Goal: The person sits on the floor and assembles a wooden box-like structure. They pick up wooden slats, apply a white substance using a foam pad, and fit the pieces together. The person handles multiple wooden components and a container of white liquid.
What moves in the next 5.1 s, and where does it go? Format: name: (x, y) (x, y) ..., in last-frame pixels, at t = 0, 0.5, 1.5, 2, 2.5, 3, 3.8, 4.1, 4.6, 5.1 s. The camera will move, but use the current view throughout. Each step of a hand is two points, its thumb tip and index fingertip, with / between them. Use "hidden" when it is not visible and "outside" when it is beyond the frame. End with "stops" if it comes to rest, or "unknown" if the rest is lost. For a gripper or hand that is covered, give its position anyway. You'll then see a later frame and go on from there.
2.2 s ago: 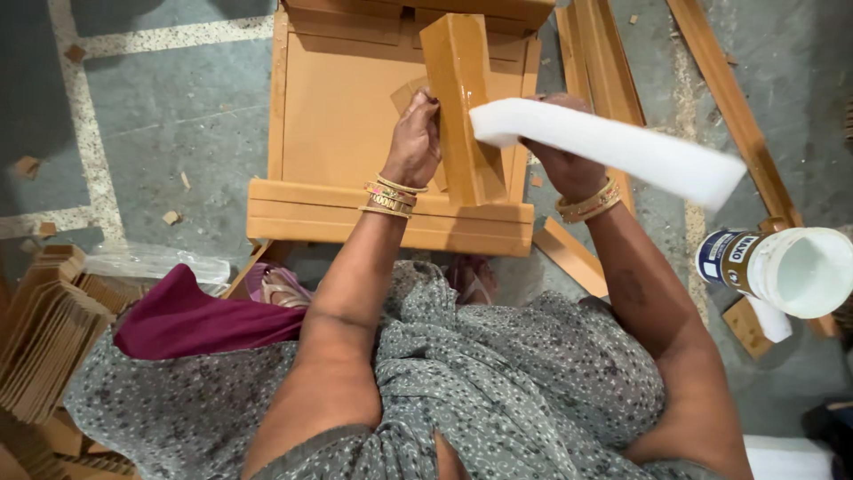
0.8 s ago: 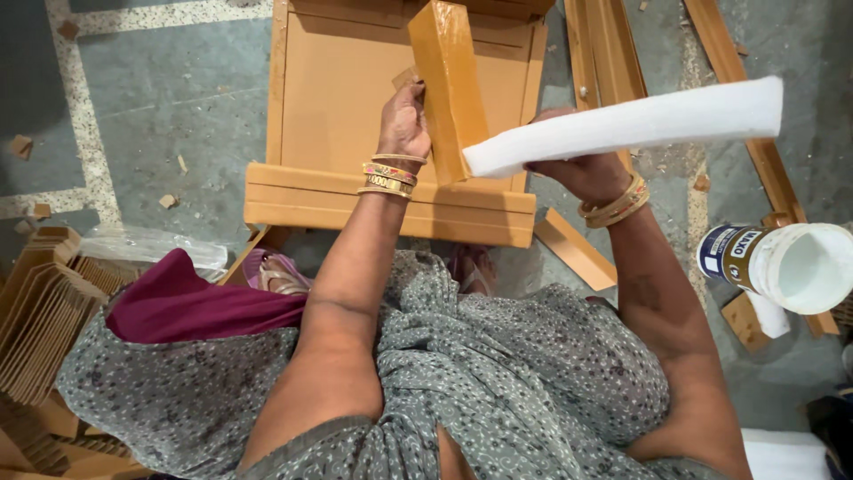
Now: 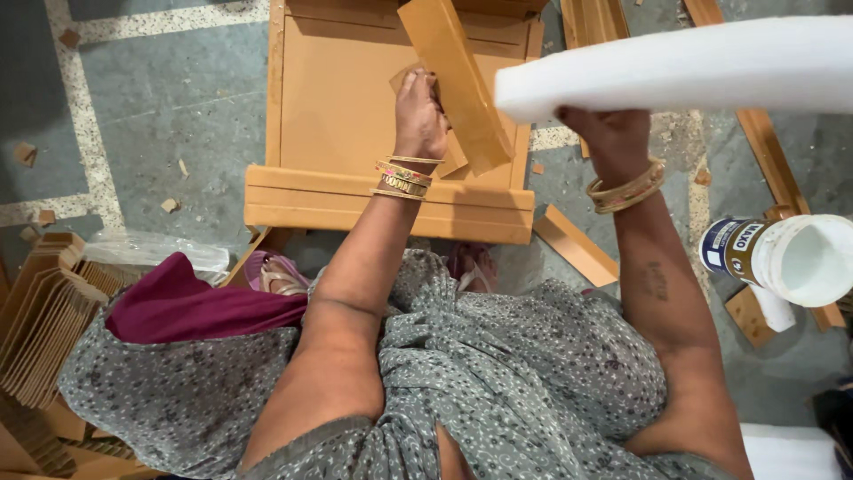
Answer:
white foam strip: (680, 69) (552, 186) (680, 60) (585, 201) (668, 159) (645, 159) (620, 138) (689, 137) (832, 298) outside
short brown cardboard angle piece: (456, 83) (448, 69) (422, 56) (439, 59) (381, 75) (311, 149) (330, 156) (362, 157) (342, 184) (342, 184)
short brown cardboard angle piece: (435, 128) (435, 128) (435, 128) (435, 128) (435, 128) (435, 128) (435, 128) (435, 128) (431, 151) (553, 145)
left hand: (423, 71)/(435, 73) (425, 73)/(434, 77) (389, 64)/(390, 66) (403, 70)/(410, 71) (367, 71)/(381, 61) (353, 155)/(356, 153) (366, 190)/(366, 188) (372, 169)/(369, 166) (395, 81)/(383, 78) (416, 80)/(423, 74)
right hand: (558, 108)/(568, 84) (501, 166)/(494, 141) (577, 127)/(599, 95) (532, 130)/(545, 105) (594, 130)/(620, 107) (574, 153)/(589, 136) (555, 144)/(570, 123) (602, 142)/(627, 117) (787, 237)/(817, 258) (840, 275)/outside

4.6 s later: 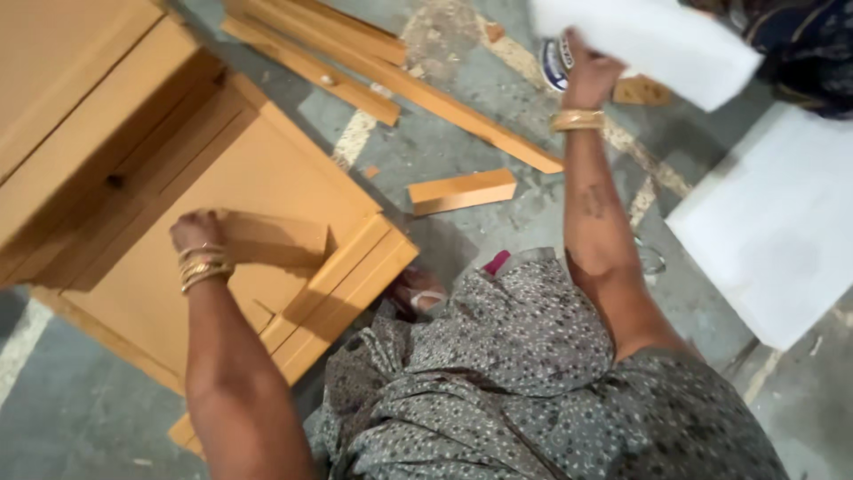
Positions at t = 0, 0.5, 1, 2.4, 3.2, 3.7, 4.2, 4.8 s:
white foam strip: (646, 43) outside (683, 4) outside (226, 123) (287, 187) (295, 228) (293, 208)
short brown cardboard angle piece: (267, 240) (245, 201) (333, 185) (207, 195) (227, 226) (211, 221) (226, 210) (196, 199)
left hand: (210, 206)/(201, 212) (178, 222)/(180, 211) (272, 232)/(272, 238) (261, 244)/(236, 220) (267, 240)/(238, 215) (215, 281)/(224, 231) (201, 263)/(220, 234) (206, 257)/(214, 247)
right hand: (572, 33)/(610, 23) (645, 14)/outside (630, 10)/(625, 10) (213, 64)/(222, 27) (220, 227)/(205, 200) (239, 259)/(208, 249) (247, 277)/(217, 268) (220, 224)/(195, 201)

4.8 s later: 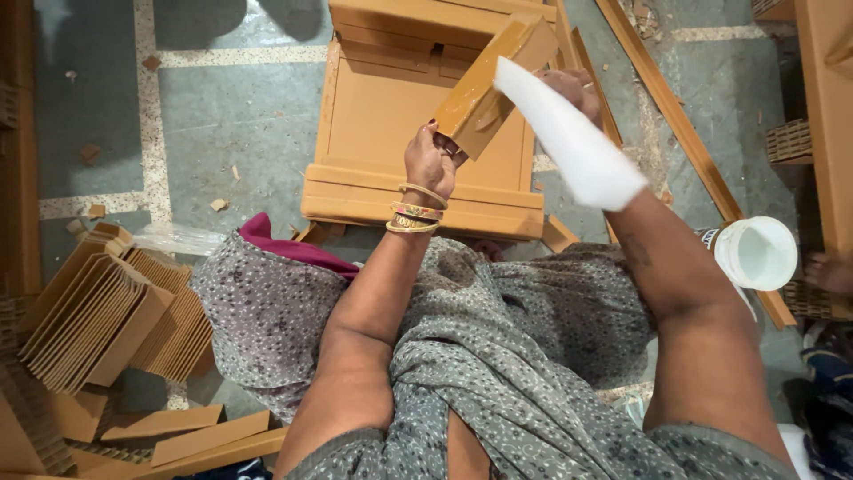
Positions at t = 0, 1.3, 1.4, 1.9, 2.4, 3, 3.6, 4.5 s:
white foam strip: (570, 136) (597, 106) (562, 159) (668, 63) (657, 32) (667, 35) (648, 52) (573, 92)
short brown cardboard angle piece: (493, 88) (499, 80) (496, 81) (516, 90) (534, 108) (535, 118) (525, 114) (501, 118)
left hand: (431, 124)/(442, 123) (437, 126)/(446, 127) (434, 127)/(442, 125) (450, 129)/(463, 131) (484, 141)/(494, 145) (485, 144)/(493, 149) (476, 139)/(489, 137) (461, 133)/(480, 134)
right hand: (525, 105)/(533, 81) (530, 98)/(533, 79) (516, 124)/(520, 104) (602, 59)/(613, 46) (606, 51)/(632, 35) (605, 50)/(617, 43) (588, 67)/(600, 54) (510, 124)/(515, 109)

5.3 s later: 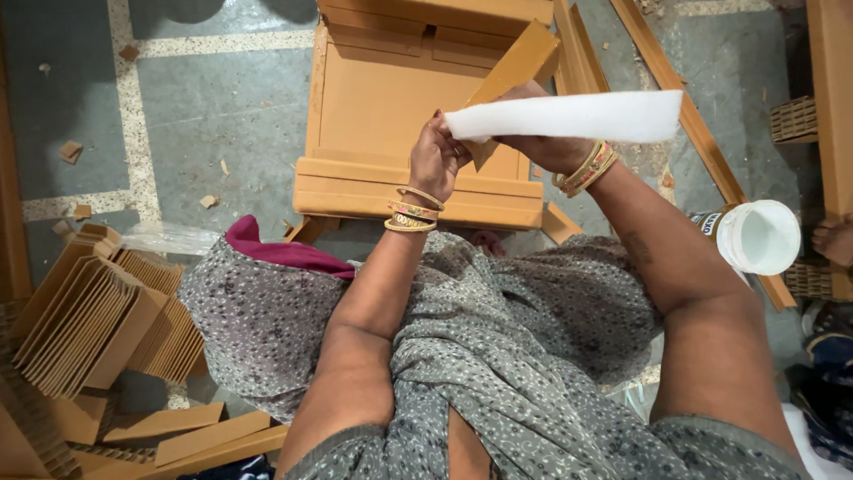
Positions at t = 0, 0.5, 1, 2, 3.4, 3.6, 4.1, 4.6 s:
white foam strip: (565, 117) (571, 147) (569, 150) (577, 128) (651, 64) (608, 82) (604, 92) (630, 77)
short brown cardboard angle piece: (504, 88) (495, 70) (482, 50) (459, 48) (522, 87) (517, 98) (503, 79) (491, 75)
left hand: (434, 114)/(465, 118) (436, 118)/(452, 113) (427, 113)/(443, 104) (424, 114)/(434, 92) (464, 137)/(477, 109) (463, 136)/(477, 111) (449, 130)/(462, 105) (444, 126)/(454, 100)
right hand: (491, 135)/(491, 114) (512, 132)/(502, 103) (491, 130)/(497, 112) (501, 127)/(506, 102) (582, 47)/(594, 28) (530, 95)/(533, 77) (515, 112)/(521, 94) (539, 99)/(547, 76)

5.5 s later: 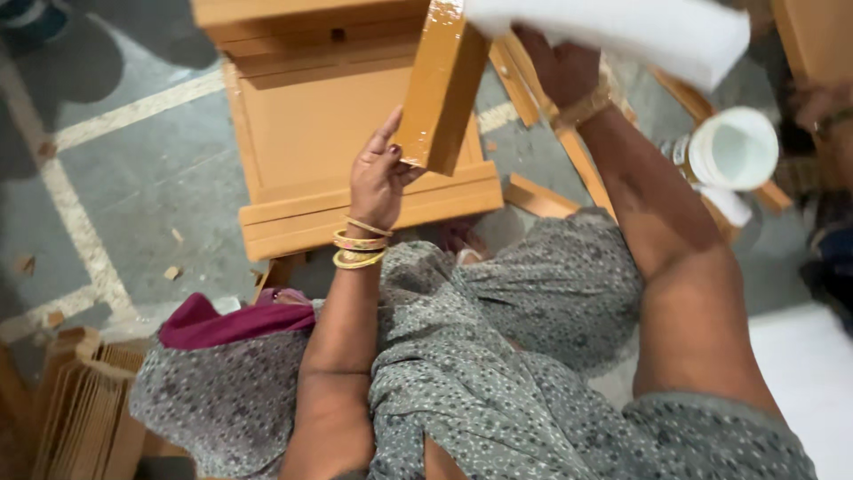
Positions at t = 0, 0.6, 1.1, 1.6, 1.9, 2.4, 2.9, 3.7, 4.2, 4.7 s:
white foam strip: (613, 27) (820, 201) (635, 280) (639, 264) (641, 254) stops
short brown cardboard angle piece: (443, 83) (419, 84) (410, 119) (430, 147) (432, 174) (424, 177) (425, 183) (423, 182) (426, 179) (433, 189)
left hand: (399, 148)/(398, 113) (357, 148)/(362, 115) (361, 157)/(358, 126) (386, 161)/(395, 154) (393, 197)/(406, 187) (411, 208)/(399, 209) (423, 218)/(400, 219) (364, 237)/(344, 218) (341, 237)/(321, 214) (335, 247)/(313, 224)
right hand: (516, 23)/(519, 8) (765, 170)/(769, 173) (618, 240)/(599, 240) (498, 118)/(495, 114) (479, 163)/(470, 162) (472, 211)/(461, 192) (462, 220)/(453, 198) (432, 227)/(414, 203) (448, 217)/(436, 194) (460, 225)/(458, 196)

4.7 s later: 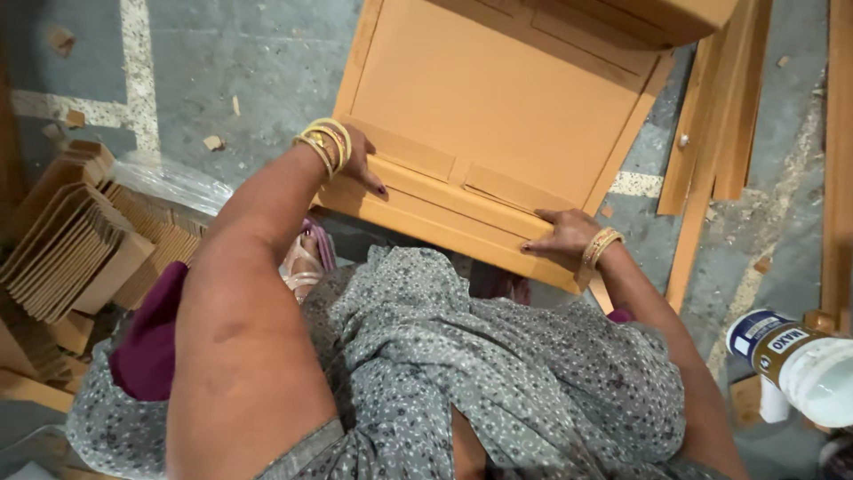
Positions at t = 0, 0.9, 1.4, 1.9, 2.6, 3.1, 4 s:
short brown cardboard angle piece: (520, 195) (537, 166) stops
right hand: (523, 250)/(539, 209) (557, 220)/(585, 189) (565, 251)/(582, 205) (539, 240)/(567, 185) (482, 217)/(512, 167) (483, 221)/(513, 170) (532, 238)/(563, 190)

